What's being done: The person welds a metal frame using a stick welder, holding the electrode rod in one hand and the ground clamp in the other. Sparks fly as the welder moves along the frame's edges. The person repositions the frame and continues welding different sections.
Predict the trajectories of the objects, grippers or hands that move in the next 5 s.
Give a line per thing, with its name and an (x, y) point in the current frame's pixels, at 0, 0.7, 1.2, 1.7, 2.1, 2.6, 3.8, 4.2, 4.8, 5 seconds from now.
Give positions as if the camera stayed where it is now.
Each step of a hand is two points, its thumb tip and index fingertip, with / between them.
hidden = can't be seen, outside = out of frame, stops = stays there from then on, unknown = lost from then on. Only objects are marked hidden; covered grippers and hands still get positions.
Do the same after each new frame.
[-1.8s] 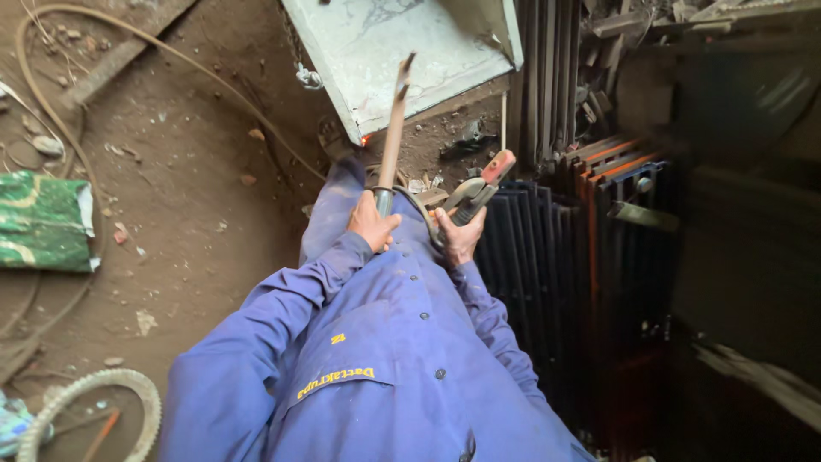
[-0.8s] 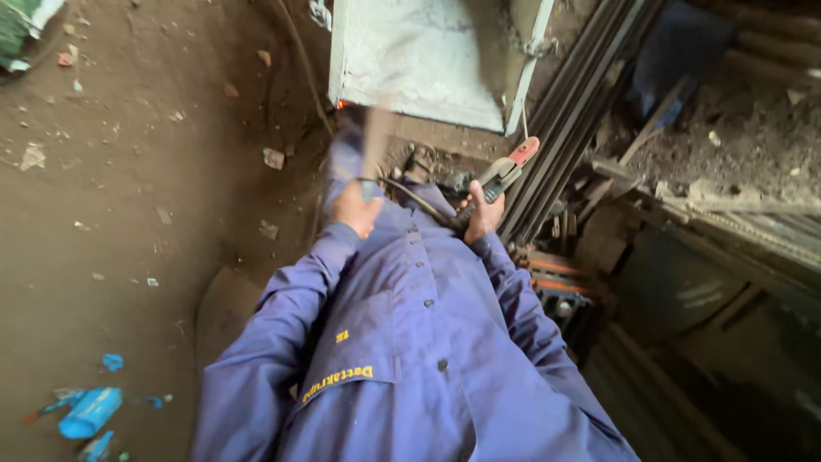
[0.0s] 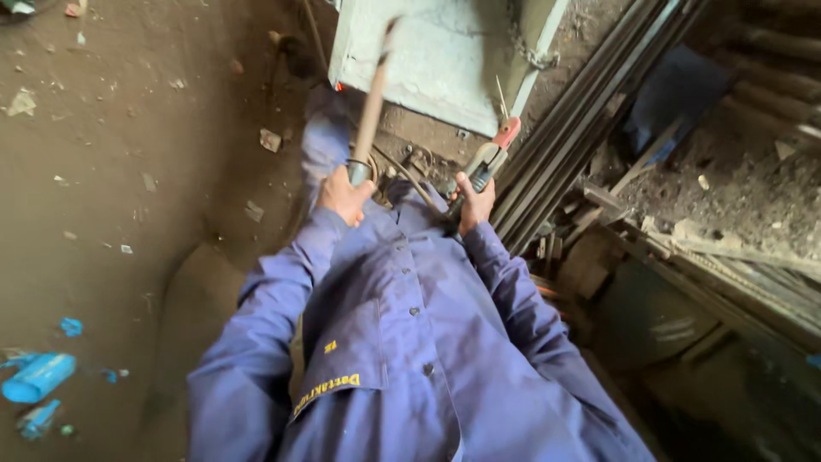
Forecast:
chipping hammer: (369, 115) (318, 146) (286, 214) (307, 186) (314, 210) (314, 221) (313, 222) (326, 212) stops
red-tipped welding electrode holder: (486, 162) (485, 168) (474, 163) (462, 158) (458, 157) (449, 155) (446, 170) (454, 155) (453, 149) (452, 148)
left hand: (366, 189)/(354, 193) (316, 209)/(308, 209) (289, 234)/(281, 254) (307, 229)/(294, 234) (303, 237)/(293, 247) (313, 246)/(297, 256) (316, 232)/(302, 245) (323, 231)/(309, 240) (314, 236)/(302, 244) (315, 236)/(303, 245)
right hand: (459, 178)/(472, 181) (456, 200)/(491, 180) (446, 195)/(482, 175) (437, 192)/(465, 171) (434, 190)/(466, 170) (426, 191)/(457, 176) (423, 219)/(439, 194) (430, 186)/(463, 169) stops

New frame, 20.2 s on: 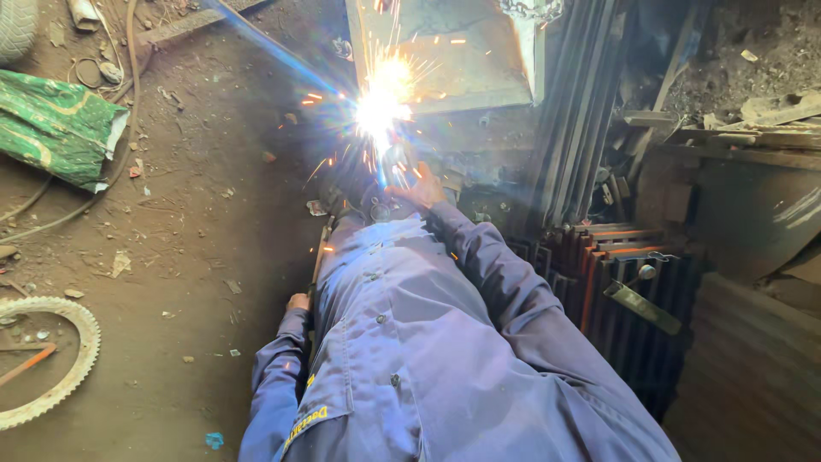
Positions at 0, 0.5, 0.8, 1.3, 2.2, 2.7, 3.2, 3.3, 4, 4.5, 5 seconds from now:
chipping hammer: (319, 257) (319, 255) (317, 250) (321, 241) (330, 217) (330, 215) (363, 157) (363, 131) (359, 79) (365, 84) (369, 101)
red-tipped welding electrode holder: (395, 160) (409, 150) (447, 143) (494, 176) (489, 199) (494, 200) (497, 199) (497, 201) (496, 201) (493, 199) (489, 200)
left hand: (325, 275)/(315, 291) (322, 271)/(315, 288) (319, 272)/(312, 284) (321, 266)/(311, 278) (321, 265)/(316, 261) (321, 265)/(315, 259) (346, 221)/(339, 215) (352, 200)/(344, 195) (361, 157)/(348, 148) (366, 160)/(357, 153) (360, 172)/(350, 162)
right hand: (388, 191)/(412, 167) (398, 186)/(419, 167) (439, 167)/(447, 164) (479, 200)/(488, 199) (476, 223)/(486, 220) (478, 220)/(488, 219) (479, 221)/(489, 220) (480, 222)/(490, 220) (480, 222)/(490, 220) (477, 224)/(487, 221) (475, 225)/(482, 223)

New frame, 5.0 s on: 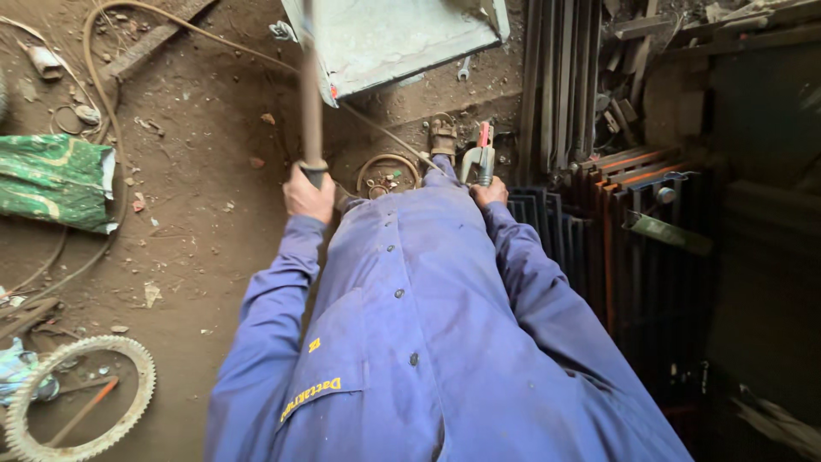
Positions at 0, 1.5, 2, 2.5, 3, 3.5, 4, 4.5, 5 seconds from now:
chipping hammer: (312, 103) (370, 89) (330, 144) (316, 232) (304, 272) (327, 262) stops
red-tipped welding electrode holder: (481, 157) (488, 165) (485, 159) (471, 158) (388, 140) (362, 146) stops
left hand: (328, 179)/(316, 171) (380, 151)/(371, 160) (340, 208)/(326, 208) (323, 269)/(318, 276) (314, 306)/(308, 317) (328, 300)/(326, 305) (328, 306)/(325, 313) stops
right hand: (472, 187)/(480, 183) (473, 187)/(484, 183) (473, 190)/(483, 185) (465, 190)/(471, 176) (390, 175)/(404, 141) (358, 186)/(381, 136) (352, 184)/(375, 131) stops

